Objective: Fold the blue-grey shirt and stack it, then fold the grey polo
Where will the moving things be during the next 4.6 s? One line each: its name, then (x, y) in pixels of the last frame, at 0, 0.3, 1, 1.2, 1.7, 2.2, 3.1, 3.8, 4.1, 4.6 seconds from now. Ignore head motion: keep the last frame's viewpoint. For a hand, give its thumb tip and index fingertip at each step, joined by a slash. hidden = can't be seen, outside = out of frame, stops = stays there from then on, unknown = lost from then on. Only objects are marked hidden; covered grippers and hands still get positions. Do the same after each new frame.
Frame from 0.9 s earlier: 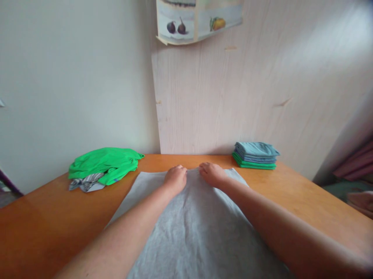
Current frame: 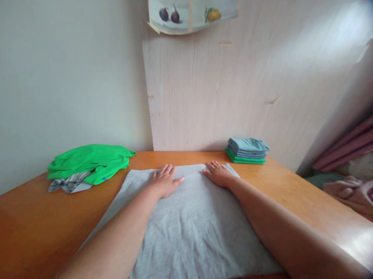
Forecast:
right hand: (202, 172)/(206, 165) (213, 169)/(216, 164) (225, 186)/(228, 176) (224, 186)/(227, 176) (224, 187)/(227, 177) (225, 187)/(228, 178) (231, 218)/(230, 197) (197, 263)/(198, 220) (213, 252)/(215, 213) (245, 228)/(244, 206)

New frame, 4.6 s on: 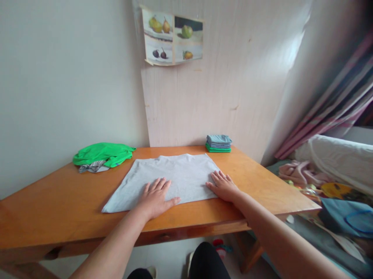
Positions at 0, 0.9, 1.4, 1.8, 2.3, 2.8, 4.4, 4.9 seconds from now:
light grey polo shirt: (175, 177) (179, 177) (175, 180) (176, 179) (175, 177) (176, 177) (184, 165) (182, 166)
right hand: (207, 183)/(210, 175) (210, 184)/(209, 178) (215, 185)/(209, 181) (215, 185)/(209, 181) (208, 181)/(211, 174) (230, 178)/(233, 182) unknown

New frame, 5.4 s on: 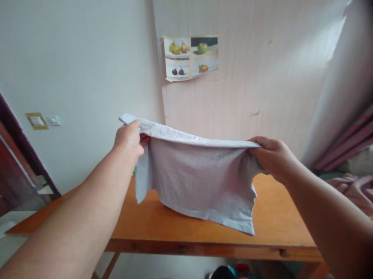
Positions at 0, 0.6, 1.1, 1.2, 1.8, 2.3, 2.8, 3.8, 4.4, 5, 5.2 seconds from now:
light grey polo shirt: (198, 174) (188, 143) (193, 188) (194, 189) (197, 190) stops
left hand: (143, 123)/(141, 122) (143, 126)/(143, 126) (146, 198)/(143, 194) (144, 200)/(140, 194) (143, 202)/(145, 197) (173, 213)/(174, 211) (170, 220)/(169, 219) stops
right hand: (248, 152)/(242, 149) (239, 137)/(234, 131) (256, 208)/(238, 197) (259, 208)/(243, 196) (274, 207)/(264, 204) (239, 208)/(235, 207) (235, 205)/(237, 210) (224, 213)/(225, 199) stops

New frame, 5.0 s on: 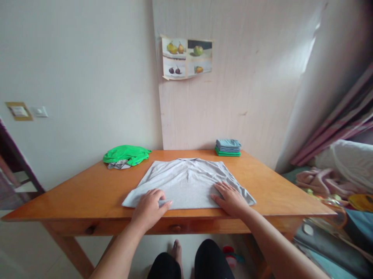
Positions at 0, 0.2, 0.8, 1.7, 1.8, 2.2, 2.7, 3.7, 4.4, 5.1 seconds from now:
light grey polo shirt: (188, 181) (188, 181) (188, 181) (188, 181) (188, 181) (190, 181) (189, 180) (191, 181) (186, 188) (188, 189)
left hand: (168, 202)/(164, 202) (169, 202)/(164, 202) (168, 204)/(165, 202) (147, 169)/(146, 173) (146, 167)/(146, 171) (153, 169)/(151, 171) unknown
right hand: (212, 196)/(214, 186) (213, 195)/(214, 186) (213, 196)/(215, 186) (185, 194)/(179, 192) (176, 196)/(169, 195) (168, 202)/(160, 198) (168, 202)/(160, 198) (169, 197)/(164, 194) (198, 166)/(199, 163) (203, 160)/(203, 162)

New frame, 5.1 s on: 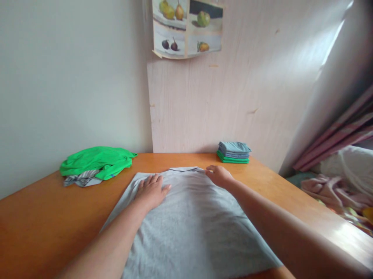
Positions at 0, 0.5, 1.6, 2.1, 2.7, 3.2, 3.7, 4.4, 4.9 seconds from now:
light grey polo shirt: (186, 211) (185, 208) (186, 215) (187, 216) (184, 202) (183, 184) (180, 183) (184, 172) (184, 227)
left hand: (170, 186)/(163, 177) (172, 188)/(167, 179) (172, 188)/(167, 180) (150, 176)/(146, 173) (153, 171)/(146, 170) (158, 159)/(153, 160) (152, 162)/(150, 164) (143, 151)/(143, 151) outside/(88, 275)
right hand: (206, 171)/(206, 172) (196, 169)/(196, 169) (200, 189)/(195, 187) (217, 174)/(215, 173) (207, 174)/(209, 169) (202, 161)/(205, 157) (192, 161)/(193, 162) (206, 147)/(204, 150) (268, 253)/(243, 236)

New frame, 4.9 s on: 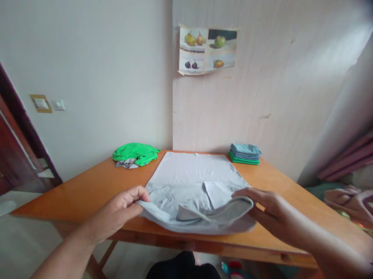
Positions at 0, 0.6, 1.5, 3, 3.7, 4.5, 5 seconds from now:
light grey polo shirt: (195, 190) (199, 219) (198, 222) (195, 181) (197, 177) (197, 186) (196, 187)
left hand: (143, 206)/(145, 204) (128, 255)/(130, 253) (111, 234)/(116, 235) (167, 162)/(164, 161) (158, 186)/(147, 192) (151, 184)/(147, 183) (175, 186)/(176, 180)
right hand: (245, 207)/(232, 199) outside outside/(264, 264) (210, 160)/(212, 160) (244, 193)/(252, 201) (252, 190)/(255, 195) (232, 182)/(233, 185)

